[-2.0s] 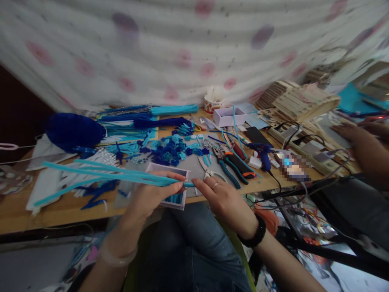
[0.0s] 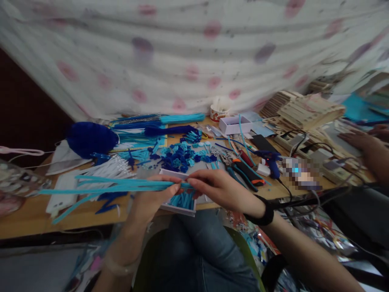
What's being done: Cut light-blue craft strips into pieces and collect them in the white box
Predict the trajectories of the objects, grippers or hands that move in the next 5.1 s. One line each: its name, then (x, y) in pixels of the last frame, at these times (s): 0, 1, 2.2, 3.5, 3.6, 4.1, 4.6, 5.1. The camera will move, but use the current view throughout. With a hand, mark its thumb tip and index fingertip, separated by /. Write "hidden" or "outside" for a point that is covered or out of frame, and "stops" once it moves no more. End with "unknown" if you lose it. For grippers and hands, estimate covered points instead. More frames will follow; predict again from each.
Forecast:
bundle of light-blue pipe cleaners: (125, 186) (148, 249) (167, 250) (216, 190) (218, 189) (207, 184) (211, 182) (213, 198)
left hand: (180, 183)/(178, 180) (196, 193)/(199, 186) (198, 200)/(208, 183) (217, 195)/(226, 193) (216, 194)/(223, 190) (206, 187)/(211, 185) (209, 185)/(215, 192) (214, 189)/(218, 190)
right hand: (190, 180)/(186, 187) (195, 195)/(187, 203) (206, 185)/(195, 183) (217, 189)/(207, 182) (217, 188)/(209, 179) (210, 187)/(200, 174) (214, 183)/(208, 175) (212, 189)/(206, 187)

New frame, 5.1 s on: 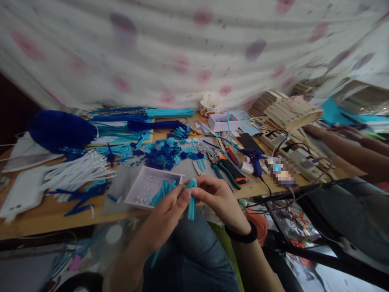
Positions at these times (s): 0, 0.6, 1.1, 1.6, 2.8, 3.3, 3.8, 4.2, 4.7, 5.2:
bundle of light-blue pipe cleaners: (191, 199) (187, 197) (181, 221) (176, 224) (164, 240) (179, 233) (170, 206) (174, 217) (172, 202) (177, 212)
left hand: (193, 189)/(199, 189) (199, 197)/(199, 196) (198, 193)/(195, 207) (197, 192)/(196, 213) (192, 215)/(187, 233) (181, 208)/(183, 222) unknown
right hand: (190, 190)/(185, 187) (191, 190)/(194, 187) (190, 182)/(191, 193) (186, 179)/(197, 186) (199, 203)/(183, 198) (196, 202)/(174, 198) (178, 209)/(166, 216) (183, 198)/(172, 201) (173, 211)/(164, 218) (176, 212)/(161, 204)

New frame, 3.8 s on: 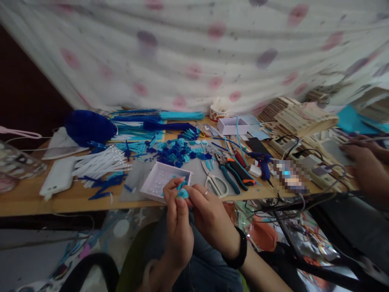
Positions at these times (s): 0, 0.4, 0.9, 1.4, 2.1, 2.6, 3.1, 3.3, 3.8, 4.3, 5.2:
bundle of light-blue pipe cleaners: (182, 194) (185, 204) (184, 190) (188, 199) (185, 201) (186, 193) (177, 184) (176, 183) (172, 179) (173, 179) (200, 206)
right hand: (189, 197)/(178, 202) (194, 189)/(183, 190) (185, 197)/(176, 203) (187, 200)/(174, 192) (179, 214)/(175, 210) (185, 204)/(183, 215) (186, 199)/(182, 190) (194, 199)/(185, 196) (183, 200)/(182, 206) (189, 200)/(180, 197) (201, 207)/(198, 218)

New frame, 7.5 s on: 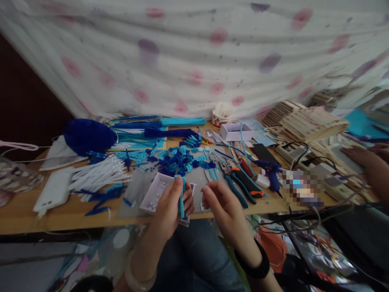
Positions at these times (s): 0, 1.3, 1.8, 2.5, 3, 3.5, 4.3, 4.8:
bundle of light-blue pipe cleaners: (181, 197) (193, 187) (190, 189) (198, 213) (182, 191) (178, 201) (169, 183) (179, 192)
white-handled scissors: (212, 182) (212, 182) (212, 182) (212, 182) (212, 182) (212, 182) (234, 197) (216, 227)
left hand: (185, 173)/(191, 188) (185, 175)/(187, 174) (185, 185)/(186, 180) (201, 211)/(198, 199) (186, 196)/(185, 187) (189, 203)/(184, 193) (179, 183)/(172, 183) (187, 191)/(184, 180)
right hand: (203, 188)/(201, 194) (205, 174)/(204, 181) (201, 183)/(197, 179) (205, 195)/(196, 197) (188, 194)/(185, 182) (187, 193)/(175, 183) (230, 207)/(226, 201) outside/(211, 239)

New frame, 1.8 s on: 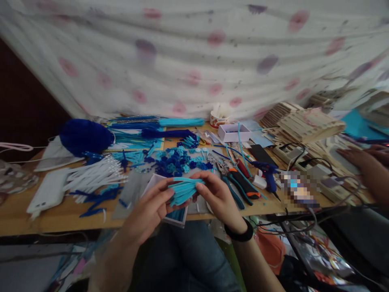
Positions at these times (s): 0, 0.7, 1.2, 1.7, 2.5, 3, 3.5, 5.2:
bundle of light-blue pipe cleaners: (184, 191) (192, 215) (177, 193) (173, 203) (164, 185) (173, 194) (184, 199) (179, 203)
white-handled scissors: (212, 193) (212, 193) (212, 193) (212, 193) (229, 197) (209, 228) (211, 219) (204, 206)
left hand: (179, 187)/(181, 182) (195, 214)/(193, 201) (181, 198)/(180, 189) (184, 205)/(179, 195) (174, 185)/(168, 184) (181, 194)/(180, 182) (186, 205)/(187, 189) (184, 189)/(172, 182)
right hand: (196, 185)/(192, 181) (199, 197)/(190, 199) (183, 196)/(180, 184) (182, 195)/(170, 185) (225, 209)/(222, 203) outside/(205, 242) (232, 255)/(199, 231) (242, 226)/(190, 210)

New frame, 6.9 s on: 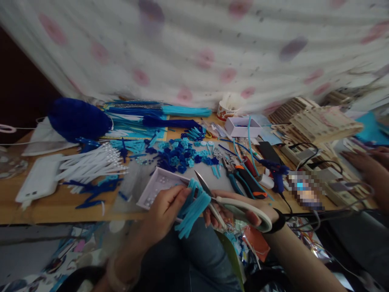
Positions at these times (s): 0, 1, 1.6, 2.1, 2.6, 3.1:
bundle of light-blue pipe cleaners: (193, 208) (199, 216) (198, 219) (194, 220) (201, 215) (213, 229)
white-handled scissors: (222, 204) (224, 214) (226, 219) (221, 230) (228, 222) (249, 227)
left hand: (192, 188)/(191, 205) (193, 198)/(185, 197) (196, 196)/(191, 197) (199, 187)/(190, 203) (207, 189)/(196, 181) (228, 208)/(216, 209)
right hand: (255, 219)/(213, 211) (263, 238)/(212, 219) (263, 250)/(215, 225) (233, 290)/(208, 224) (248, 282)/(216, 228) (295, 252)/(234, 235)

